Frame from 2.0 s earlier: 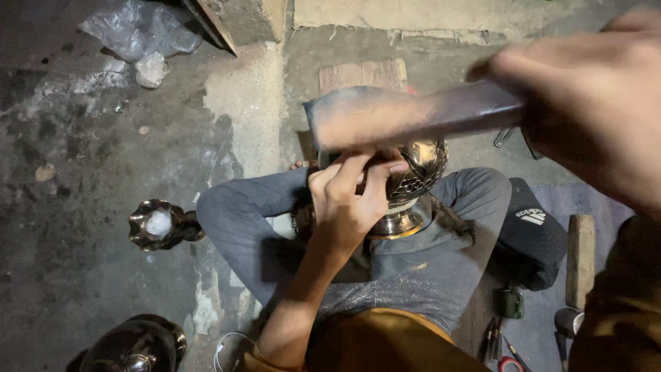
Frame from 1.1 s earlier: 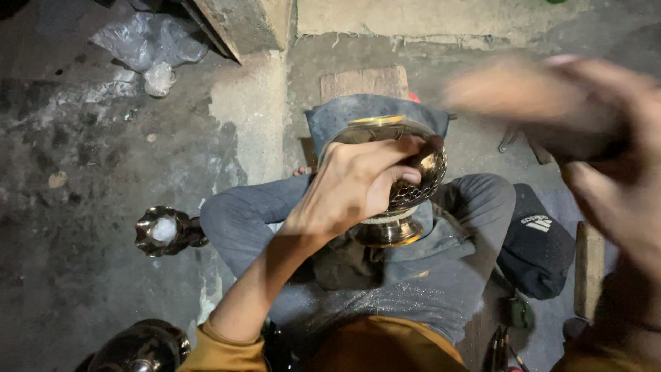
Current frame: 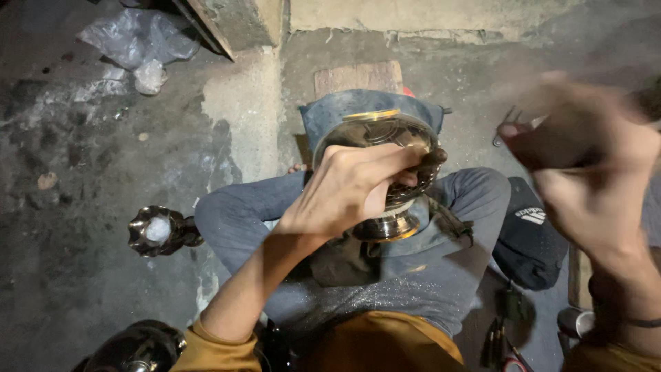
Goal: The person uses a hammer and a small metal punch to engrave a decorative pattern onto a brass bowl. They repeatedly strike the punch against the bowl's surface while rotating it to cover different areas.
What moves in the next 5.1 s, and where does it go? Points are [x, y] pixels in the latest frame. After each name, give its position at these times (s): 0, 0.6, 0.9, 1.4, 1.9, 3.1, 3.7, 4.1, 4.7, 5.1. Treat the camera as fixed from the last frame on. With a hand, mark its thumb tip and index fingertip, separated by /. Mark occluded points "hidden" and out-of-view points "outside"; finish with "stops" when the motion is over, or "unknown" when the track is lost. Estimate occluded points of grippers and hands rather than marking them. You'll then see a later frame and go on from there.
dark flat wooden mallet stick: [553, 119] [615, 220] [520, 187] [539, 151] [529, 73] [525, 119] [504, 133] [488, 162] [540, 169] [532, 96]
small metal engraving punch: [427, 162] [449, 184] [364, 162] [358, 162] [361, 158] [408, 159] [408, 157] [428, 171] [338, 164] [362, 161]
left hand: [393, 173]/[422, 149] [411, 185]/[443, 177] [383, 166]/[390, 144] [371, 163]/[366, 159] [370, 163]/[369, 158] [403, 178]/[412, 156] [393, 177]/[414, 157] [396, 182]/[420, 171] [356, 164]/[353, 148] [363, 160]/[367, 155]
right hand: [520, 159]/[537, 80] [515, 163]/[543, 170] [485, 182]/[510, 172] [498, 175]/[514, 177] [481, 115]/[480, 65] [535, 172]/[563, 137] [533, 176]/[537, 126] [523, 187]/[528, 143] [500, 201]/[529, 199] [479, 168]/[512, 129]

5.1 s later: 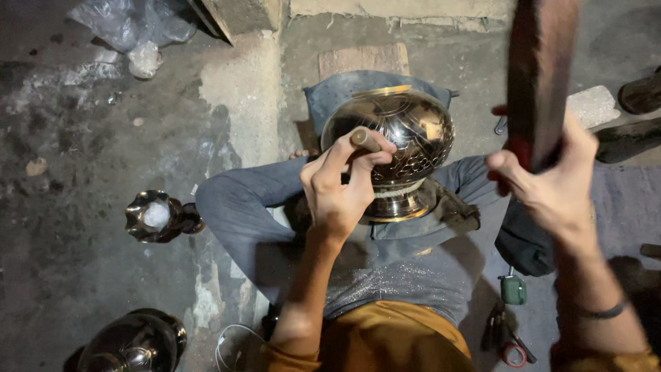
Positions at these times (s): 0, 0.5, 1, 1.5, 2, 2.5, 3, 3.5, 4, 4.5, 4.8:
dark flat wooden mallet stick: [540, 77] [355, 74] [362, 130] [369, 134] [354, 156] [399, 130] [448, 146] [485, 137] [542, 133] [520, 119] [526, 107]
small metal engraving punch: [369, 143] [373, 142] hidden hidden hidden hidden hidden [425, 156] [350, 127] [392, 121] [419, 125]
left hand: [369, 142]/[374, 137] [375, 146]/[378, 135] [373, 151]/[377, 150] [372, 151]/[375, 150] [374, 159]/[371, 157] [386, 160]/[388, 153] [387, 170]/[416, 155] [388, 174]/[413, 159] [360, 134]/[368, 123] [383, 130]/[403, 113] [387, 130]/[416, 109]
right hand: [484, 151]/[518, 112] [484, 105]/[430, 39] [470, 131]/[405, 80] [458, 110]/[373, 96] [463, 122]/[380, 109] [509, 143]/[453, 84] [523, 153]/[499, 115] [529, 158]/[520, 116] [538, 183]/[559, 126] [509, 167]/[534, 139] [512, 166]/[537, 125]

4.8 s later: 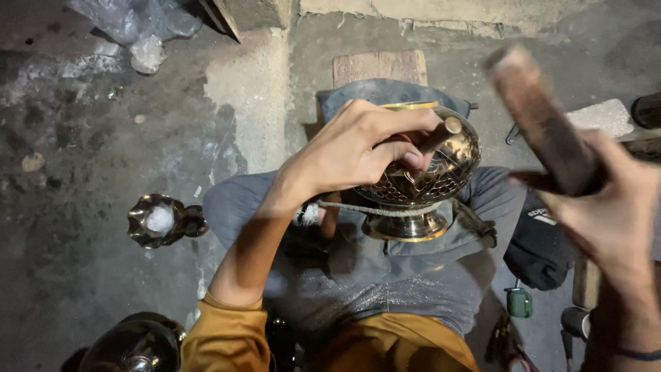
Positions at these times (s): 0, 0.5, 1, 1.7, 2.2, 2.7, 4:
dark flat wooden mallet stick: [545, 122] [624, 71] [607, 50] [285, 112] [406, 111] [367, 135] [549, 82]
small metal engraving punch: [438, 138] [437, 139] [402, 138] [351, 156] [365, 155] [355, 170] [375, 145]
left hand: [404, 142]/[436, 122] [406, 142]/[438, 124] [383, 150]/[397, 132] [368, 157]/[362, 161] [368, 161]/[372, 165] [365, 169]/[363, 168] [394, 152]/[399, 135]
right hand: [528, 182]/[557, 141] [567, 161]/[547, 93] [545, 118]/[521, 44] [418, 67]/[354, 53] [502, 69]/[418, 54] [453, 92]/[349, 75] [503, 152]/[519, 141]

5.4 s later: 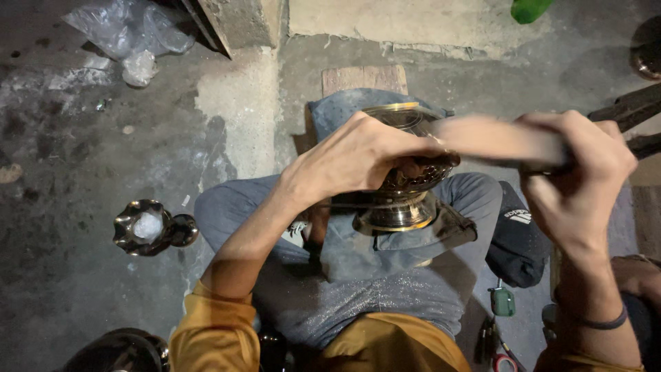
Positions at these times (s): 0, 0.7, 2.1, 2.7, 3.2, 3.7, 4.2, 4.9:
dark flat wooden mallet stick: [506, 142] [482, 130] [293, 176] [322, 159] [262, 199] [442, 77] [504, 104] [493, 127]
small metal engraving punch: [434, 161] [410, 154] [350, 174] [359, 168] [354, 186] [338, 141] [424, 150] [425, 150]
left hand: [410, 168]/[445, 141] [411, 165]/[425, 148] [373, 175]/[360, 169] [367, 170]/[367, 169] [368, 181]/[353, 181] [348, 148]/[339, 127] [405, 158]/[426, 135] [406, 168]/[427, 149]
right hand: [524, 172]/[531, 137] [520, 140]/[523, 109] [400, 78]/[347, 66] [411, 85]/[370, 64] [392, 118]/[321, 111] [495, 111]/[491, 67] [502, 151]/[526, 140] [525, 138]/[512, 99]

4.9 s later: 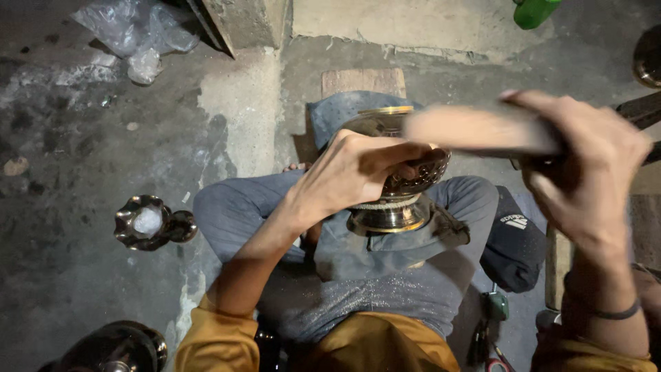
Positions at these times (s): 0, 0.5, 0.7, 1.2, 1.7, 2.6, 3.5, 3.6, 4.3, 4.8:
dark flat wooden mallet stick: [487, 132] [533, 138] [480, 143] [459, 145] [435, 126] [281, 132] [311, 176] [286, 195] [452, 111] [513, 101]
small metal engraving punch: [421, 153] [421, 157] [427, 165] [393, 165] [371, 167] [346, 176] [351, 184] [352, 185] [357, 162] [396, 155]
left hand: [402, 171]/[423, 152] [394, 173]/[424, 151] [389, 177]/[410, 161] [394, 167]/[409, 145] [386, 170]/[396, 152] [358, 171]/[355, 172] [360, 179]/[358, 175] [364, 179]/[360, 174] [360, 163]/[362, 154] [372, 160]/[395, 145]
right hand: [519, 144]/[506, 104] [510, 161]/[515, 98] [505, 174]/[507, 112] [520, 159]/[504, 103] [503, 140]/[486, 100] [400, 111]/[331, 68] [395, 128]/[335, 96] [385, 126]/[331, 98] [489, 137]/[476, 100] [519, 123]/[514, 93]

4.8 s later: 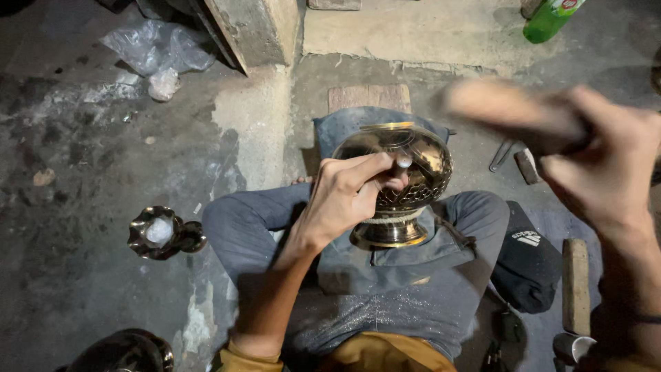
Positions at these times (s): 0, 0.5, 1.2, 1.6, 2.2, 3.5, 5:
dark flat wooden mallet stick: [518, 116] [404, 126] [401, 135] [513, 92] [448, 142] [461, 201] [443, 251]
small metal engraving punch: [401, 168] [382, 175] [372, 178] [397, 171] [394, 175] [328, 244] [302, 251]
left hand: [377, 174]/[399, 159] [383, 181]/[392, 170] [372, 180]/[380, 178] [398, 183]/[401, 168] [405, 182]/[410, 163] [332, 252]/[327, 248] [310, 242]/[302, 251]
right hand: [526, 138]/[520, 108] [471, 129]/[437, 101] [491, 129]/[479, 115] [501, 131]/[490, 98] [509, 142]/[497, 118] [453, 229]/[473, 209] [549, 273]/[575, 272]

